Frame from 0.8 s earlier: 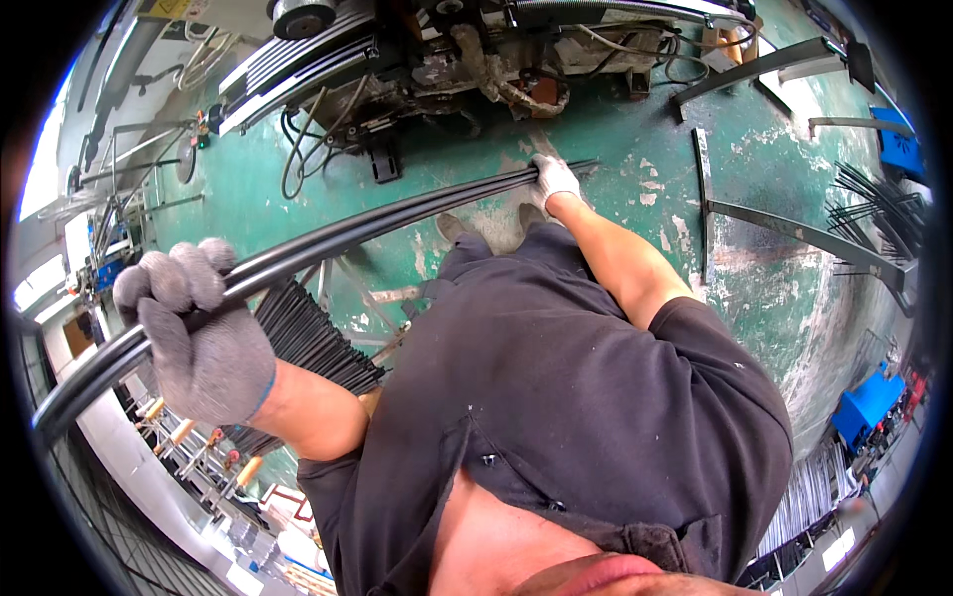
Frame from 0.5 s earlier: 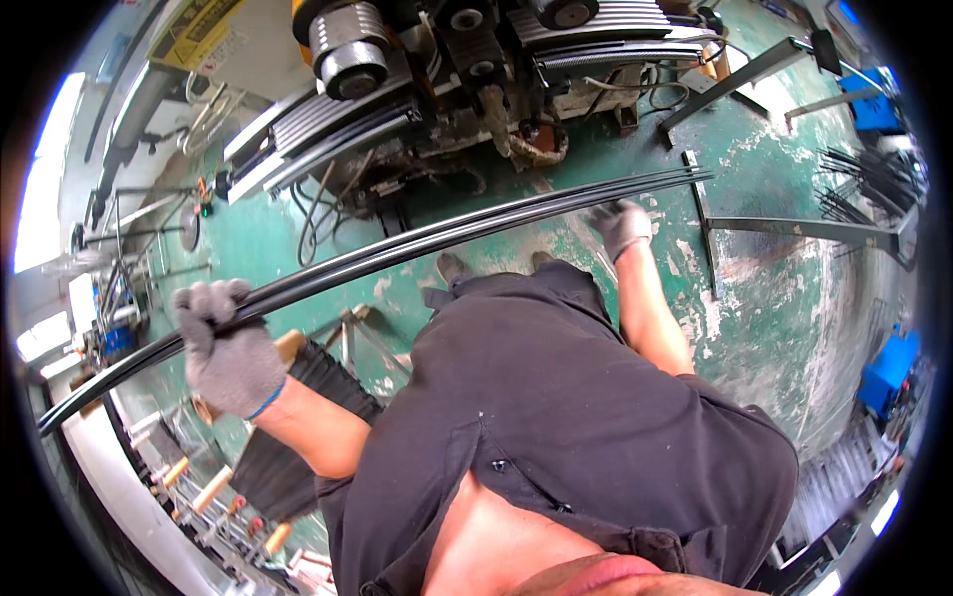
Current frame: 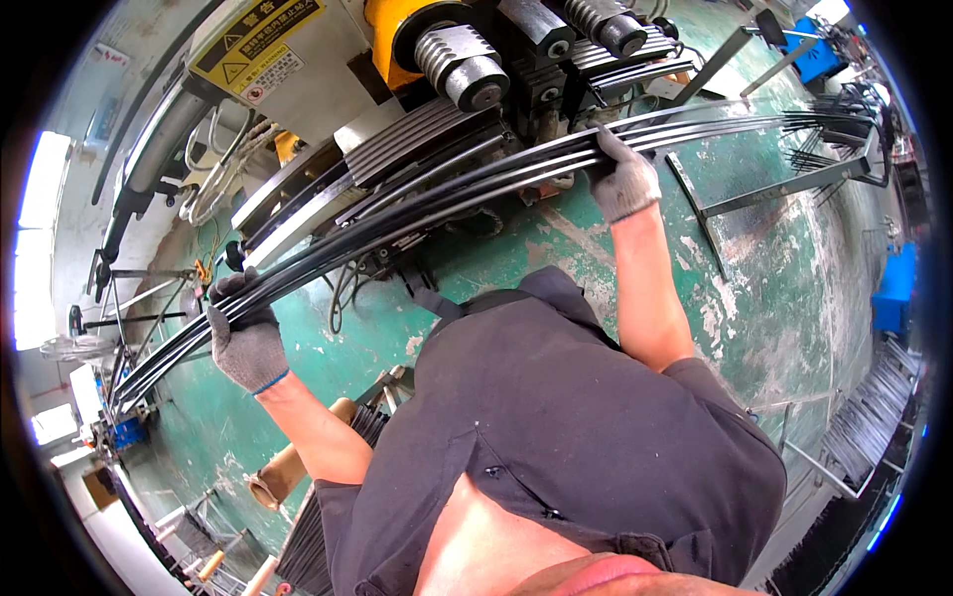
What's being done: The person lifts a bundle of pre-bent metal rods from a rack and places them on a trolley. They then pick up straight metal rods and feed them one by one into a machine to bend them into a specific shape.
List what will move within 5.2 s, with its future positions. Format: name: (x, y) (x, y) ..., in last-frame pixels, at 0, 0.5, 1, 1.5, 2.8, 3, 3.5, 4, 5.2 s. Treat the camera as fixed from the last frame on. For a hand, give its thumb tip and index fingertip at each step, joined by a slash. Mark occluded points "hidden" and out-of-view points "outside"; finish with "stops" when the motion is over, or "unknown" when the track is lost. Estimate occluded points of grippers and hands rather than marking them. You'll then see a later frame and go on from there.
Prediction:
bundle of straight black metal rods: (462, 192) (433, 154) (437, 131) (435, 124) (435, 124) (433, 128) (431, 124) (418, 116) (202, 284)
left hand: (213, 311)/(220, 291) (223, 287)/(245, 268) (244, 262)/(263, 244) (255, 240)/(263, 225) (269, 225)/(275, 212) (269, 216)/(276, 205) (271, 220)/(280, 203) (285, 213)/(298, 195) (187, 353)/(195, 332)
right hand: (603, 131)/(598, 123) (530, 85)/(521, 81) (510, 73)/(524, 88) (520, 68)/(539, 86) (550, 69)/(573, 86) (556, 67)/(577, 83) (554, 61)/(557, 72) (574, 113)/(566, 124) (564, 269)/(570, 274)

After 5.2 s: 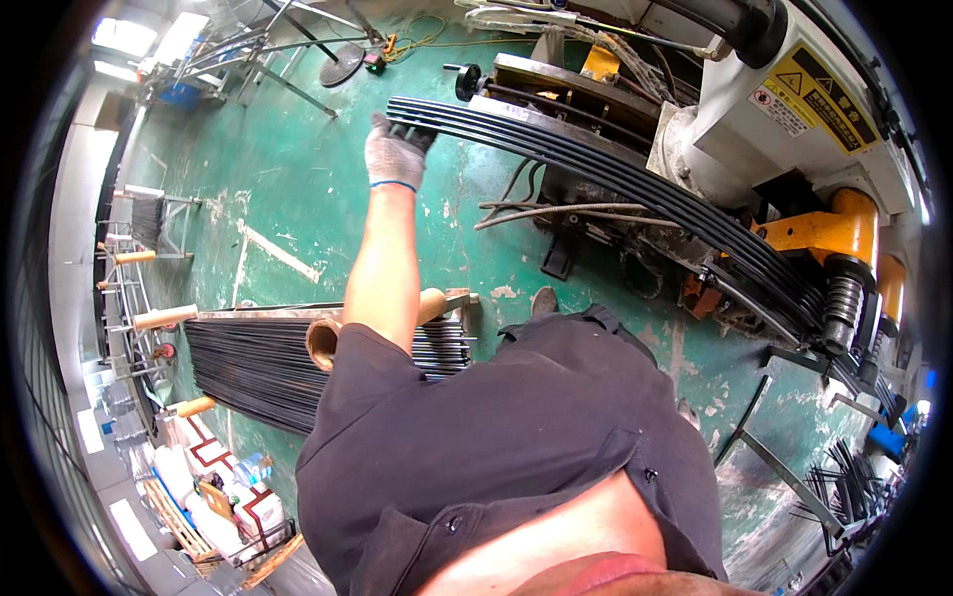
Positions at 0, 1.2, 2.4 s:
bundle of straight black metal rods: (685, 210) (801, 286) (801, 286)
left hand: (376, 115)/(405, 105) (571, 256)/(573, 241) (587, 215)/(601, 210)
right hand: (689, 398)/(684, 403) (722, 383)/(718, 389) (702, 425)/(698, 429)

